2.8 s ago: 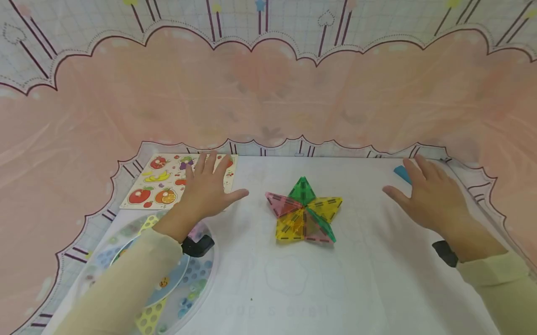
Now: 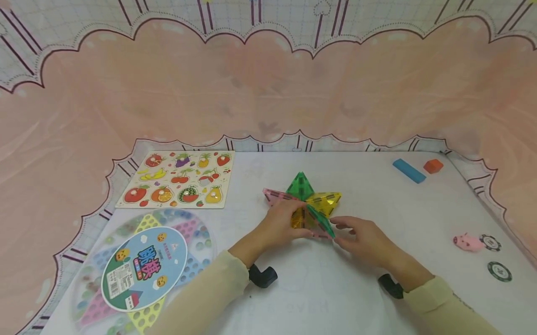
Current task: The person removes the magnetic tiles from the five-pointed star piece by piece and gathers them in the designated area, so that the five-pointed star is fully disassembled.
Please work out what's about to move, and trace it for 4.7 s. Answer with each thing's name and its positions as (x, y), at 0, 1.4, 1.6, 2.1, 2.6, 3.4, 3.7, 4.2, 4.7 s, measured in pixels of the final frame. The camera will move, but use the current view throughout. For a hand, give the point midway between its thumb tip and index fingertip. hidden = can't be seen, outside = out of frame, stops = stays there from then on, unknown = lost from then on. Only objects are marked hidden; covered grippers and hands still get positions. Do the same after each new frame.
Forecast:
left hand: (304, 219) (307, 221) (307, 221) (307, 221) (297, 218) (290, 218) stops

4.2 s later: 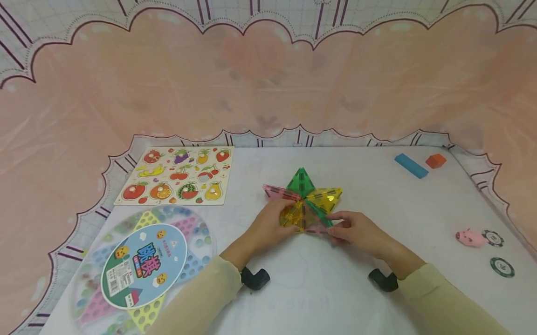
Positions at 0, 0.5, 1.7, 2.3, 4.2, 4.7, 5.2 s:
green triangular magnetic tile: (321, 214) (321, 214) (336, 227) (350, 229) (386, 193) (395, 187) (395, 186)
right hand: (321, 225) (324, 224) (338, 231) (357, 233) (391, 198) (401, 194) (396, 191)

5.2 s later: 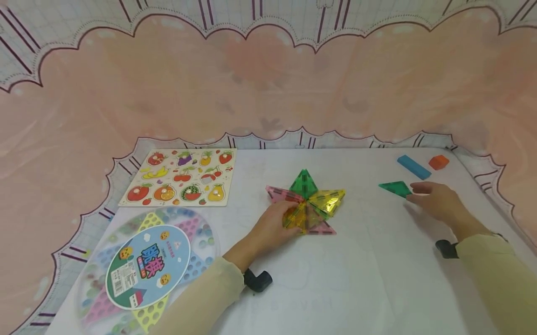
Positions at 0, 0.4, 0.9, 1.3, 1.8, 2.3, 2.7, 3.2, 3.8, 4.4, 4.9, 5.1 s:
pink triangular magnetic tile: (316, 224) (316, 224) (316, 224) (315, 224) (315, 224) (316, 226) (327, 230) (372, 220) (389, 209) (395, 208) stops
right hand: (399, 192) (364, 207) (321, 228) (313, 229) (313, 228) (314, 230) (326, 232) (372, 219) (392, 207) (404, 206) (388, 203) (371, 206)

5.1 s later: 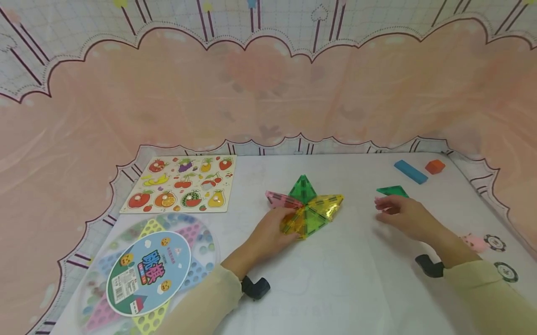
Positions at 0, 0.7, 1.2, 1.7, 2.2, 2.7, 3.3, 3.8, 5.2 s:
left hand: (292, 222) (284, 230) (281, 231) stops
right hand: (369, 209) (316, 227) (300, 222) (297, 219) (294, 218) (294, 218) (292, 222) stops

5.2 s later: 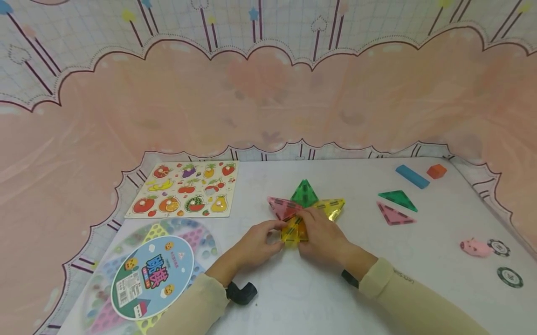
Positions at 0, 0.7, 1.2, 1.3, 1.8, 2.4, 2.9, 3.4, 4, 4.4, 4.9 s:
yellow triangular magnetic tile: (293, 233) (294, 234) (298, 233) (305, 233) (368, 236) (412, 251) (426, 252) (428, 243) stops
right hand: (292, 228) (292, 223) (298, 223) (301, 222) (362, 224) (401, 239) (415, 247) (415, 241) (408, 234) (346, 233) (290, 230)

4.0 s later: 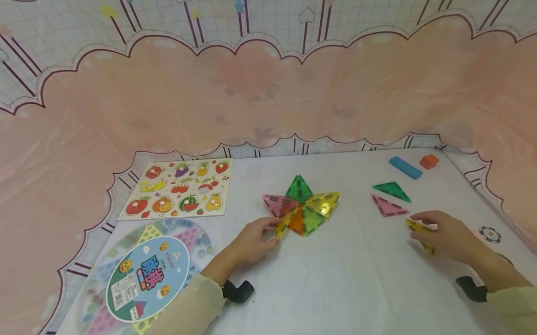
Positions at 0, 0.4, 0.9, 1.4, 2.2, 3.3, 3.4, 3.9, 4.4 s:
yellow triangular magnetic tile: (284, 222) (285, 223) (284, 224) (283, 228) (284, 231) (289, 237) (291, 236) (293, 240) (326, 234)
left hand: (276, 230) (276, 230) (275, 231) (266, 216) (270, 202) stops
right hand: (402, 226) (340, 227) (285, 227) (279, 225) (279, 228) (287, 234) (287, 235) (287, 236) (320, 230)

